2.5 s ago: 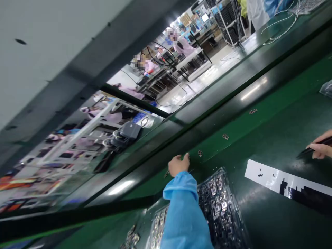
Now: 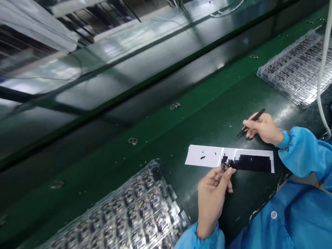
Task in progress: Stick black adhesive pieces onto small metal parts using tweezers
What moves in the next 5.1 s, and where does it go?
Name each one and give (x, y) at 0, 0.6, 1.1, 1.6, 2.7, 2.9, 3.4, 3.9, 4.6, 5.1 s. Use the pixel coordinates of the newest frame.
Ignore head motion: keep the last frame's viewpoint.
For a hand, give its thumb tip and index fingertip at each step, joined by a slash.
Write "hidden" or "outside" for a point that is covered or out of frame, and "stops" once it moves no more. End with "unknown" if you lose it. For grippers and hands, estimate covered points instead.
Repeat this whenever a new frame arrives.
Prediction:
black tweezers: (251, 122) (237, 142) (236, 144) (244, 132) (240, 130) (239, 129) (241, 140) stops
small metal part: (227, 164) (228, 166) (228, 167) (142, 187) hidden hidden (60, 189) (60, 189) (60, 189) hidden
small metal part: (133, 141) (133, 141) (133, 141) (133, 141) (28, 180) (191, 189) hidden hidden hidden hidden
left hand: (232, 170)/(232, 172) (235, 171)/(237, 170) (232, 168)/(236, 172) (157, 182)/(163, 182) (19, 177)/(28, 171) (181, 193)/(183, 183) (236, 180)/(241, 175) stops
right hand: (242, 123)/(247, 125) (223, 159)/(232, 152) (223, 160)/(231, 154) (231, 139)/(237, 137) unknown

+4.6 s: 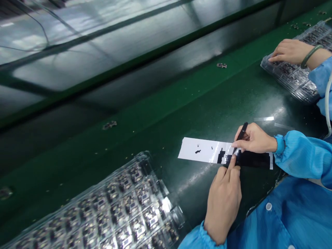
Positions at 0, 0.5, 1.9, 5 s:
black tweezers: (241, 136) (241, 136) (235, 138) (240, 124)
small metal part: hidden hidden (226, 162) (77, 162)
small metal part: (109, 125) (109, 125) (109, 125) (226, 186)
left hand: (234, 176)/(239, 171) (235, 175)/(240, 171) (229, 165)/(229, 158) (226, 200)/(230, 191)
right hand: (228, 149)/(236, 144) (229, 148)/(237, 143) (221, 150)/(230, 146) (227, 132)/(234, 126)

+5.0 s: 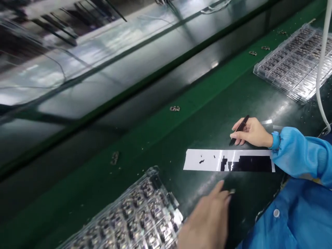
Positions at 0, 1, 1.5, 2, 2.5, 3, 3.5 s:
black tweezers: (239, 129) (246, 139) (249, 132) (241, 144) (242, 145) stops
small metal part: (231, 192) (249, 173) (227, 168) (233, 166) stops
left hand: (233, 205)/(237, 196) (247, 178)/(247, 182) (230, 173)/(226, 171) (236, 170)/(232, 165) stops
right hand: (227, 139)/(234, 133) (236, 151)/(243, 145) (239, 137)/(245, 135) (229, 156)/(236, 149) (230, 162)/(238, 153) (229, 164)/(237, 155) (231, 164)/(237, 156)

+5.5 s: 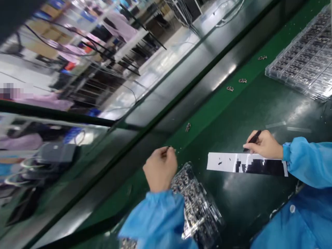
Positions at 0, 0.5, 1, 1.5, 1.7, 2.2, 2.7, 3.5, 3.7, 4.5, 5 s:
black tweezers: (253, 140) (282, 156) (240, 136) (237, 137) (238, 134) (242, 137) (241, 144) (242, 144) (244, 137) (241, 144) (241, 145)
small metal part: hidden hidden hidden hidden hidden (226, 170) (233, 166) (237, 168) (234, 169) (237, 167) (237, 166)
right hand: (242, 147)/(248, 145) (272, 168)/(275, 162) (230, 143)/(237, 138) (229, 147)/(236, 142) (228, 144)/(236, 138) (233, 142)/(241, 137) (231, 156)/(238, 149) (231, 157)/(237, 151) (233, 146)/(239, 142) (231, 155)/(238, 150) (231, 158)/(238, 151)

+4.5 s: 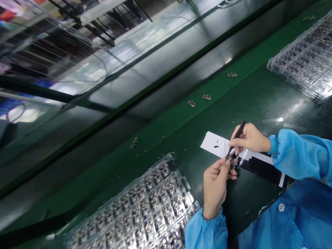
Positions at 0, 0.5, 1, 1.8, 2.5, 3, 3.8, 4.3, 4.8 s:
black tweezers: (237, 137) (237, 139) (237, 143) (242, 123) (239, 124) (242, 120) (243, 136) (243, 135) (244, 133)
small metal part: (232, 161) (232, 160) (231, 163) (155, 141) hidden hidden (84, 179) stops
small metal part: (191, 104) (191, 104) (191, 104) (191, 104) (172, 114) (157, 121) (244, 167) stops
left hand: (232, 160)/(235, 159) (232, 160)/(234, 159) (230, 160)/(235, 163) (155, 140)/(156, 139) (165, 118)/(163, 120) (158, 121)/(158, 125) (240, 170)/(240, 172) stops
right hand: (225, 148)/(232, 143) (224, 152)/(232, 145) (226, 156)/(232, 150) (231, 128)/(237, 126) (227, 129)/(234, 128) (230, 127)/(236, 125) (234, 142)/(240, 140) (234, 143)/(240, 142) (232, 141)/(239, 138)

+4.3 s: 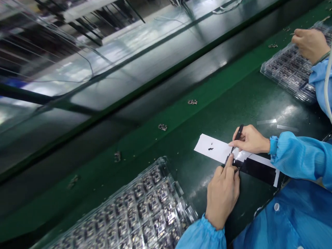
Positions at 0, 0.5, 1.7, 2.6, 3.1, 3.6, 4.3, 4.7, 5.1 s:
black tweezers: (238, 138) (238, 136) (233, 143) (242, 129) (244, 130) (244, 129) (240, 138) (235, 138) (234, 139)
small metal part: (238, 169) (237, 169) (222, 165) (99, 188) hidden hidden (57, 185) stops
small metal part: (162, 127) (162, 127) (162, 127) (162, 127) hidden hidden (243, 177) (239, 172) (236, 173)
left hand: (235, 173)/(236, 174) (234, 173)/(237, 174) (229, 166)/(230, 166) (127, 182)/(128, 182) (110, 152)/(105, 154) unknown
right hand: (228, 145)/(234, 144) (226, 143)/(234, 140) (219, 154)/(228, 149) (232, 134)/(237, 133) (235, 136)/(238, 138) (231, 134)/(236, 132) (227, 147)/(236, 145) (222, 148)/(232, 143) (222, 150)/(231, 145)

